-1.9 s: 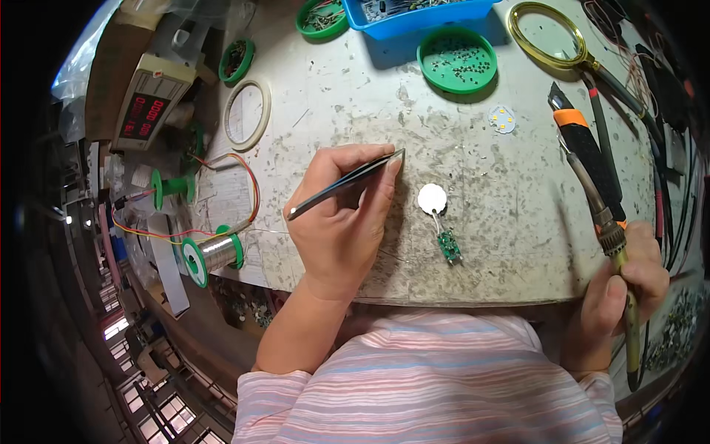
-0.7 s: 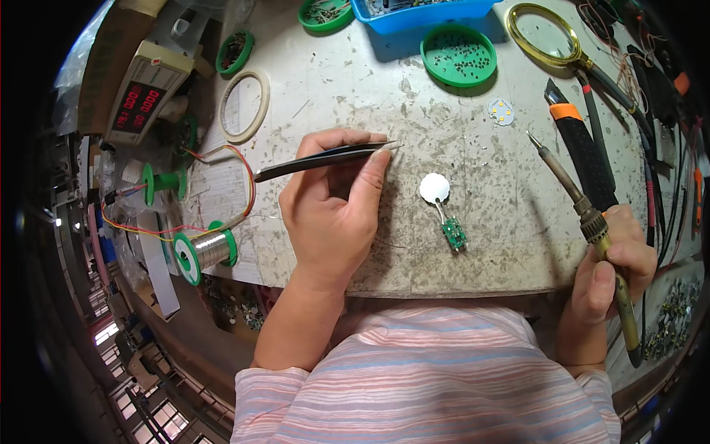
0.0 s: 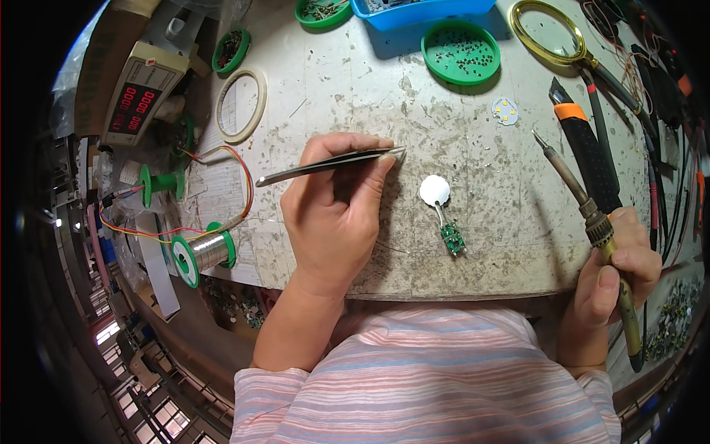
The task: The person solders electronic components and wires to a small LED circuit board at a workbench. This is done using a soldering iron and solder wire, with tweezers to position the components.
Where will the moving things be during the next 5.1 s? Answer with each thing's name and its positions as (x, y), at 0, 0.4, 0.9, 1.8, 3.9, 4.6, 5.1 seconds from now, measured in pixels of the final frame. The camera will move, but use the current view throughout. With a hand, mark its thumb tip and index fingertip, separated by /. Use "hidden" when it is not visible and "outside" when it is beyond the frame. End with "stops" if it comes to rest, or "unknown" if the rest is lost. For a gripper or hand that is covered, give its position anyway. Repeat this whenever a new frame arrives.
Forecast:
black metal tweezers: (331, 163) (340, 178) (342, 176) (339, 172) (330, 158) stops
soldering iron: (600, 234) (600, 234) hidden hidden (549, 273) stops

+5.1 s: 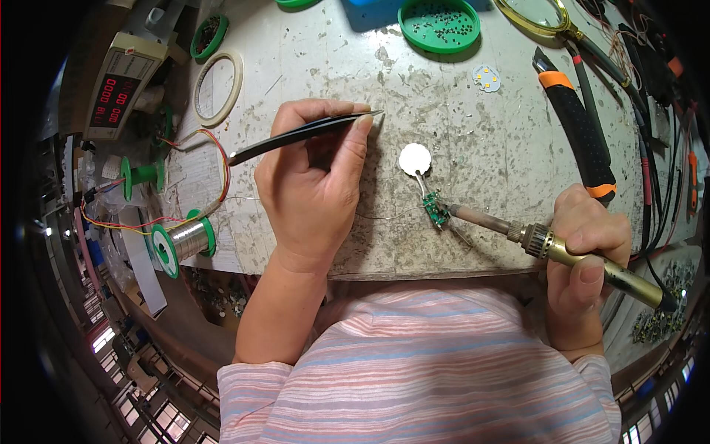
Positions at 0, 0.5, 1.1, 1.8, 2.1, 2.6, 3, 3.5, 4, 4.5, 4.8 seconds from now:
black metal tweezers: (306, 131) (305, 131) (305, 131) (308, 131) hidden hidden hidden (285, 180) (360, 272) (344, 249) (345, 221)
soldering iron: (543, 243) (543, 244) (544, 243) (544, 241) (546, 237) (546, 238) (544, 239) (566, 218) (593, 228) (555, 235) (550, 231)
right hand: (581, 281)/(571, 243) (581, 289)/(572, 244) (580, 287)/(574, 241) (587, 285)/(574, 236) (598, 271)/(578, 234) (591, 281)/(574, 235) (590, 287)/(574, 233) (599, 274)/(593, 214) (630, 274)/(616, 218) (589, 284)/(585, 228) (575, 272)/(576, 227)

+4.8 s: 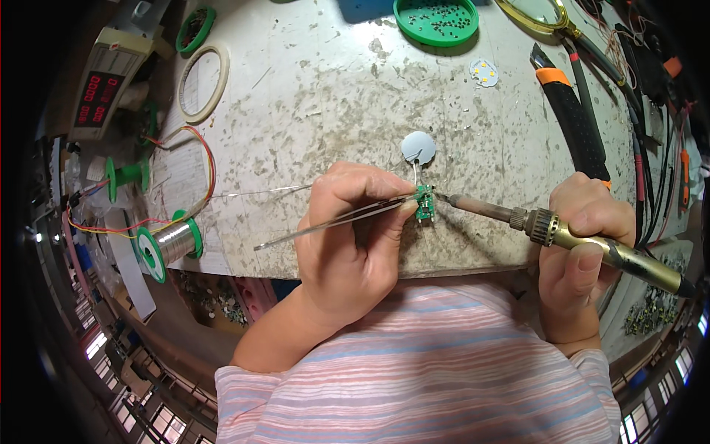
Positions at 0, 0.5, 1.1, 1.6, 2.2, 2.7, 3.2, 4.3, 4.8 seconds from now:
black metal tweezers: (337, 220) (334, 214) (334, 210) (337, 208) (335, 206) (336, 204) (336, 205) (340, 208) (343, 205)
left hand: (411, 202)/(392, 186) (408, 201)/(392, 185) (409, 201)/(390, 183) (392, 203)/(387, 181) (395, 204)/(384, 178) (412, 196)/(389, 177) (395, 204)/(387, 179) (397, 204)/(391, 181) (403, 206)/(387, 178)
right hand: (575, 270)/(575, 224) (572, 278)/(572, 230) (563, 273)/(565, 226) (557, 273)/(564, 228) (548, 279)/(558, 235) (548, 278)/(560, 236) (559, 282)/(561, 236) (568, 288)/(567, 242) (576, 275)/(577, 233)

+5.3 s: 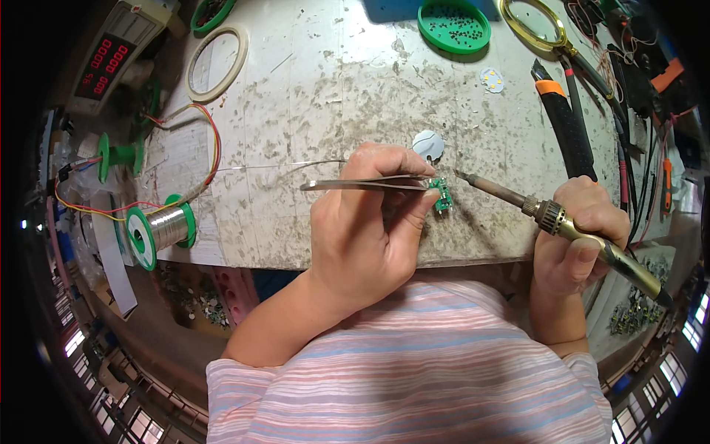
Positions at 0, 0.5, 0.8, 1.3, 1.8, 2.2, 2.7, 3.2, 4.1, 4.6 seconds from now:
black metal tweezers: (371, 183) (308, 109) (354, 84) stops
soldering iron: (555, 220) (563, 202) (545, 159) (483, 144) (468, 159) (525, 173) (547, 260) (523, 256) (516, 267) (509, 272)
green circuit board with wired LED disc: (440, 194) (433, 196) (433, 196) (432, 206) (419, 201) stops
solder wire strand: (297, 164) (297, 164) (297, 164) (266, 178) (280, 221) stops
left hand: (422, 194)/(412, 165) (345, 127)/(339, 93) (323, 111)/(323, 81) (370, 199)/(365, 191) (404, 240)/(399, 238) (396, 243)/(393, 242) (402, 243)/(397, 245) (398, 244)/(398, 245) stops
right hand: (582, 264)/(582, 220) (586, 250)/(587, 196) (496, 207)/(510, 192) (456, 206)/(449, 187) (430, 223)/(441, 198) (467, 228)/(490, 194) (586, 323)/(568, 264) (540, 308)/(533, 263) (530, 340)/(538, 277) (507, 345)/(526, 282)

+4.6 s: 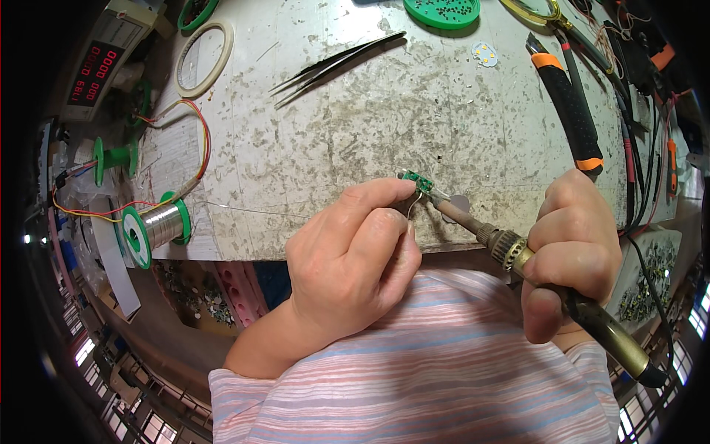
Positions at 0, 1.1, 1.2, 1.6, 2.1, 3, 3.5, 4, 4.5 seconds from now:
soldering iron: (514, 253) (545, 184) (527, 164) (466, 143) (439, 123) (534, 257) (527, 254) (516, 270) (516, 268)
green circuit board with wired LED disc: (418, 181) (422, 178) (423, 177) (424, 178) (415, 197) (419, 197) stops
left hand: (394, 226)/(396, 227) (393, 219)/(391, 219) (395, 215)/(390, 214) (396, 217)/(391, 214) (387, 220)/(383, 219) (397, 223)/(396, 225) stops
right hand: (514, 335)/(533, 264) (498, 265)/(529, 211) (464, 233)/(492, 197) (436, 203)/(451, 170) (444, 192)/(419, 158) (555, 322)/(547, 263) (542, 307)/(540, 262) (510, 326)/(520, 284) (513, 331)/(525, 280)

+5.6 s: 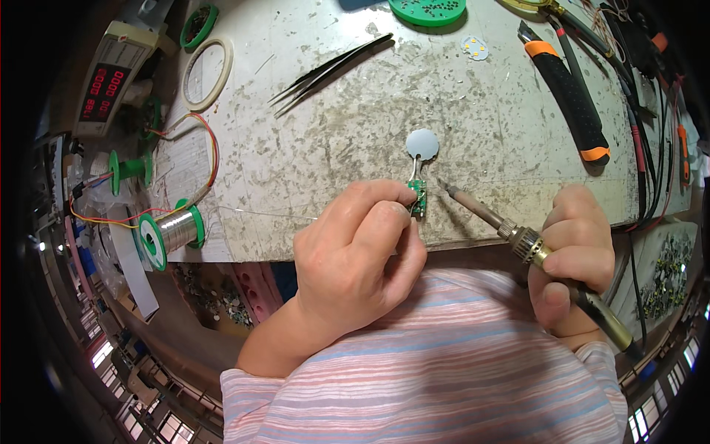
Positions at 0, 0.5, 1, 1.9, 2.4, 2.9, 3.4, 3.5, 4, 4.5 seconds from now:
soldering iron: (532, 249) (534, 243) (543, 213) (552, 213) (693, 201) (682, 181) (492, 187) (492, 176) (491, 162) (490, 157)
solder wire strand: (277, 216) (274, 218) (277, 213) (277, 211) (278, 182) (280, 158) stops
left hand: (397, 222)/(400, 223) (403, 224)/(399, 225) (403, 211)/(401, 211) (397, 213)/(394, 212) (332, 180)/(324, 162) (384, 198)/(392, 133) (412, 197)/(396, 91) (413, 197)/(396, 90) (417, 198)/(394, 94) (420, 198)/(392, 89)
right hand: (539, 309)/(546, 260) (540, 305)/(556, 253) (571, 265)/(576, 215) (575, 267)/(583, 220) (688, 202)/(694, 191) (684, 198)/(687, 180) (462, 225)/(463, 222) (455, 220)/(459, 212) (457, 202)/(462, 189) (460, 199)/(466, 180)

